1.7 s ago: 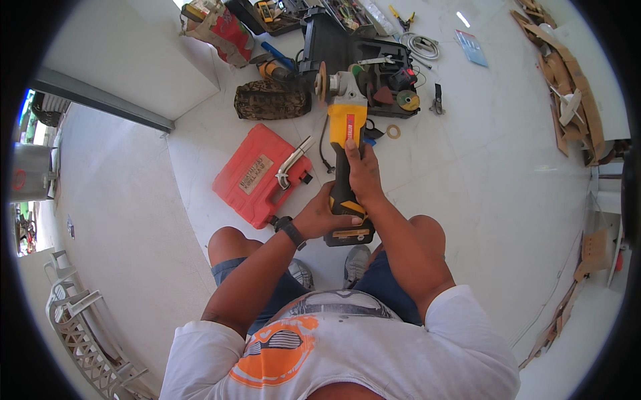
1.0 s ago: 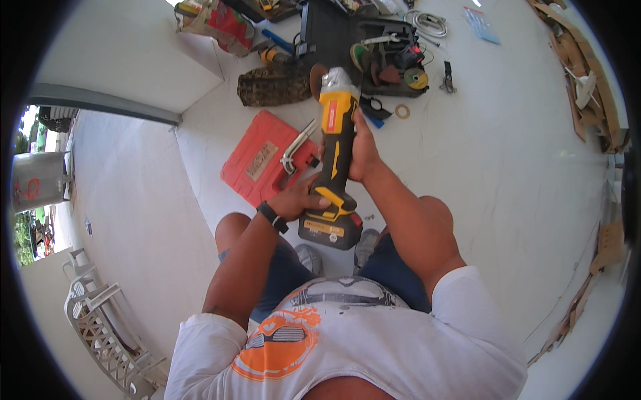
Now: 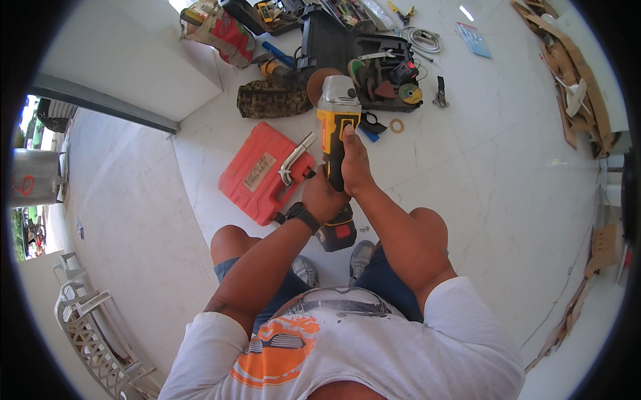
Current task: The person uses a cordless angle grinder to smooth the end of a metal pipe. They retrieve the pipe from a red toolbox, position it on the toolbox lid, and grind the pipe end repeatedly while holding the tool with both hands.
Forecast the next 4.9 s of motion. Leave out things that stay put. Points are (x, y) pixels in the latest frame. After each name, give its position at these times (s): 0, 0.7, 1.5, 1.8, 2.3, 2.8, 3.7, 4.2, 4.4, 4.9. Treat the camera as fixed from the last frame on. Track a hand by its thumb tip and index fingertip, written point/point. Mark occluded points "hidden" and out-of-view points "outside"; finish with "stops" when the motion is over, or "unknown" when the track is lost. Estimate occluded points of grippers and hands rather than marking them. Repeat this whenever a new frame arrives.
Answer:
yellow and black angle grinder: (338, 143) (338, 142) (358, 154) (356, 155) (356, 157) (353, 155) (350, 149) stops
black battery pack with red button: (337, 233) (337, 232) (389, 222) (392, 219) (391, 219) (391, 214) (394, 204) stops
left hand: (353, 190)/(333, 173) (345, 200)/(343, 177) (300, 177)/(287, 164) (293, 169)/(284, 159) (288, 171)/(283, 160) (289, 160)/(285, 154) (292, 165)/(290, 165) stops
right hand: (350, 126)/(332, 137) (317, 139)/(329, 135) (352, 172)/(366, 160) (352, 175)/(365, 162) (352, 176)/(363, 163) (350, 173)/(361, 159) (349, 167)/(358, 152) stops

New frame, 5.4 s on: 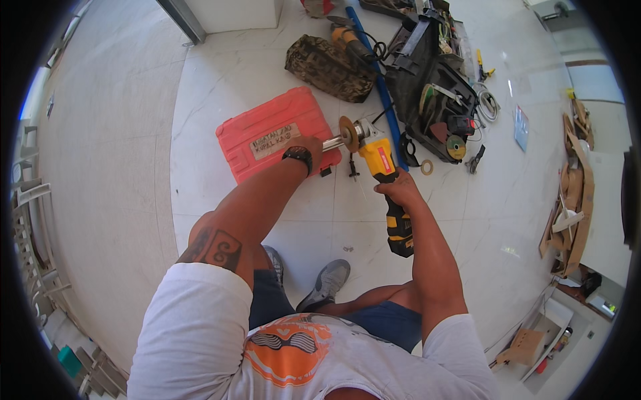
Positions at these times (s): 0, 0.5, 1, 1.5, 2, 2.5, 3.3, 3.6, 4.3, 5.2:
yellow and black angle grinder: (384, 170) (385, 174) (384, 172) (384, 172) (390, 177) (391, 180) (379, 150) (364, 120) (225, 38) (259, 134)
bent chrome metal pipe: (329, 144) (329, 144) (330, 145) (330, 144) (331, 143) (311, 140) stops
black battery pack with red button: (402, 245) (403, 249) (402, 246) (401, 248) (400, 254) (380, 266) (362, 269) (357, 263) (328, 247) (396, 205)
left hand: (313, 153)/(311, 152) (314, 152)/(311, 152) (315, 153)/(313, 152) (314, 152)/(313, 151) (317, 155)/(313, 152) (300, 163)/(285, 129) (393, 200)/(384, 172) (389, 208)/(384, 166) (293, 72)/(276, 62) (248, 154)/(238, 135)
right hand: (378, 188)/(391, 175) (379, 192)/(390, 180) (379, 188)/(389, 177) (378, 189)/(388, 178) (381, 196)/(389, 184) (375, 197)/(381, 186) (397, 194)/(394, 168) (379, 258)/(355, 222) (337, 269)/(359, 212) (400, 237)/(404, 200)

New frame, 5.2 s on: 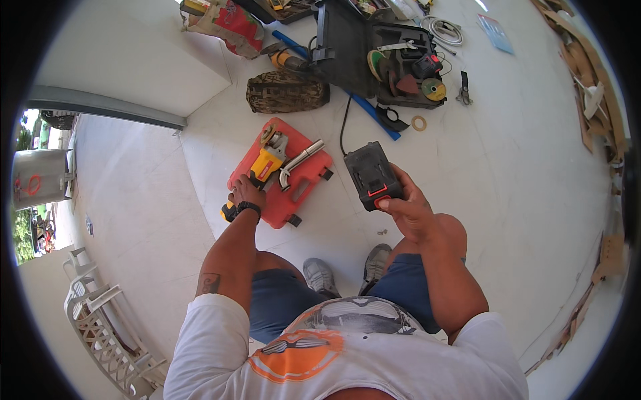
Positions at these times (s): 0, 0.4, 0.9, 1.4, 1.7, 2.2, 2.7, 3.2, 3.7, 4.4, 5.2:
yellow and black angle grinder: (260, 172) (262, 172) (257, 181) (257, 181) (257, 181) (257, 181) (257, 181) (257, 181) (260, 177) (237, 212) (217, 227)
bent chrome metal pipe: (298, 160) (298, 160) (298, 160) (298, 160) (298, 160) (298, 160) (298, 160) (298, 160) (298, 160) (358, 194) (372, 200)
black battery pack with red button: (373, 176) (369, 175) (320, 226) (123, 391) (75, 354) (67, 337) (90, 350) (360, 223) (377, 172) (378, 164) (378, 164)
left hand: (260, 192)/(246, 181) (264, 194)/(250, 181) (264, 216)/(273, 204) (128, 399)/(143, 381) (77, 362)/(87, 349) (67, 337)/(74, 335) (89, 348)/(104, 340) (217, 303)/(215, 292) (259, 211)/(246, 189) (255, 235)/(251, 231) (238, 256)/(235, 248)
right hand: (383, 203)/(384, 167) (380, 202)/(380, 166) (354, 269)/(336, 203) outside/(134, 353) (73, 356)/(79, 330) (68, 347)/(68, 326) (104, 375)/(94, 339) (337, 241)/(382, 235) (375, 189)/(395, 176) (360, 213)/(372, 207) (284, 192)/(293, 198)

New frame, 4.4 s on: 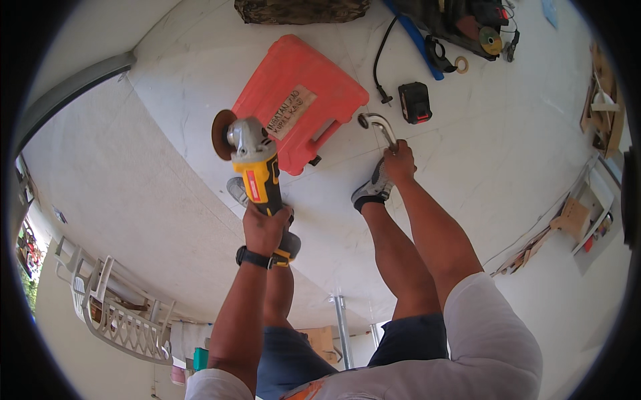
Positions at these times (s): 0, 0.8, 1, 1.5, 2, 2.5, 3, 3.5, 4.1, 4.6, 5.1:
yellow and black angle grinder: (262, 190) (250, 228) (192, 205) (146, 163) (149, 161) (261, 213) (359, 365) (415, 383) hidden outside outside
bent chrome metal pipe: (386, 130) (401, 140) stops
black battery pack with red button: hidden hidden (249, 130) (249, 130) (228, 141) (388, 216) outside (546, 364) outside outside outside
red plastic toolbox: (297, 105) (293, 110) (281, 102) (285, 106) stops
left hand: (287, 207)/(276, 199) (283, 248)/(268, 230) (234, 220)/(221, 206) (179, 165)/(165, 143) (187, 168)/(178, 152) (295, 238)/(283, 216) (351, 368)/(367, 318) (409, 358)/(422, 324) outside outside/(292, 385) (347, 376)/(317, 325)
right hand: (383, 148)/(394, 141) (312, 143)/(319, 145) (273, 149)/(274, 142) (287, 138)/(289, 125) (257, 142)/(240, 122) (391, 203)/(394, 189) (443, 338)/(433, 265) (520, 309)/(516, 250) (471, 346)/(432, 342) (465, 339)/(426, 333) (440, 300)/(408, 287)

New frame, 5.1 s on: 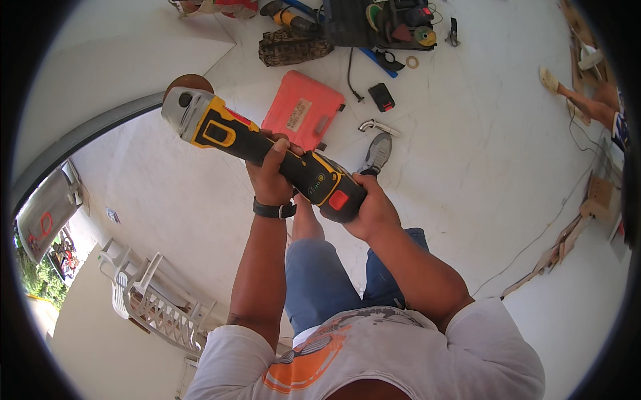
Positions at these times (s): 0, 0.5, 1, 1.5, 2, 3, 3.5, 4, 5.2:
yellow and black angle grinder: (250, 143) (312, 157) (330, 159) (332, 161) (334, 157) (339, 167) (339, 163) (343, 160) (352, 155)
black battery pack with red button: (343, 198) (346, 238) (345, 236) (348, 233) (347, 241) (349, 247) (352, 235) (354, 235) (358, 229)
left hand: (277, 143)/(274, 132) (336, 178)/(328, 156) (352, 198)/(342, 175) (352, 196)/(347, 175) (355, 194)/(345, 174) (359, 205)/(346, 186) (361, 200)/(350, 179) (366, 197)/(351, 176) (369, 191)/(357, 172)
right hand: (362, 172)/(344, 170) (324, 163)/(319, 145) (327, 157)/(328, 138) (329, 158)/(332, 139) (339, 145)/(332, 141) (339, 150)/(332, 152) (342, 144)/(334, 147) (347, 138)/(339, 147) (357, 131)/(346, 139)

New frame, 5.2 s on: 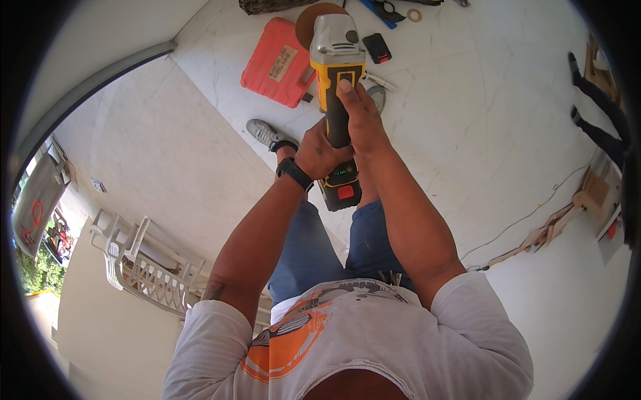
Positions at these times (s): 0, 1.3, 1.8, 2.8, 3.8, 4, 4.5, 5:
yellow and black angle grinder: (339, 108) (392, 87) (431, 71) (398, 49) (380, 45) (385, 46) (363, 46) (361, 50)
bent chrome metal pipe: (377, 80) (377, 80) (375, 80) (299, 30) (298, 37) stops
black battery pack with red button: (343, 193) (382, 167) (394, 127) (362, 116) (361, 113) (362, 112) (361, 110) (355, 113)
left hand: (356, 149)/(344, 128) (377, 113)/(380, 116) (361, 82)/(358, 73) (295, 46)/(277, 41) (380, 81)/(368, 58) (380, 81)/(370, 57) (370, 74)/(357, 60) (366, 90)/(352, 77)
right hand: (344, 80)/(332, 89) (395, 72)/(385, 78) (435, 59)/(427, 62) (397, 36)/(393, 36) (406, 30)/(376, 28) (418, 32)/(382, 28) (348, 57)/(361, 48) (349, 58)/(357, 51)

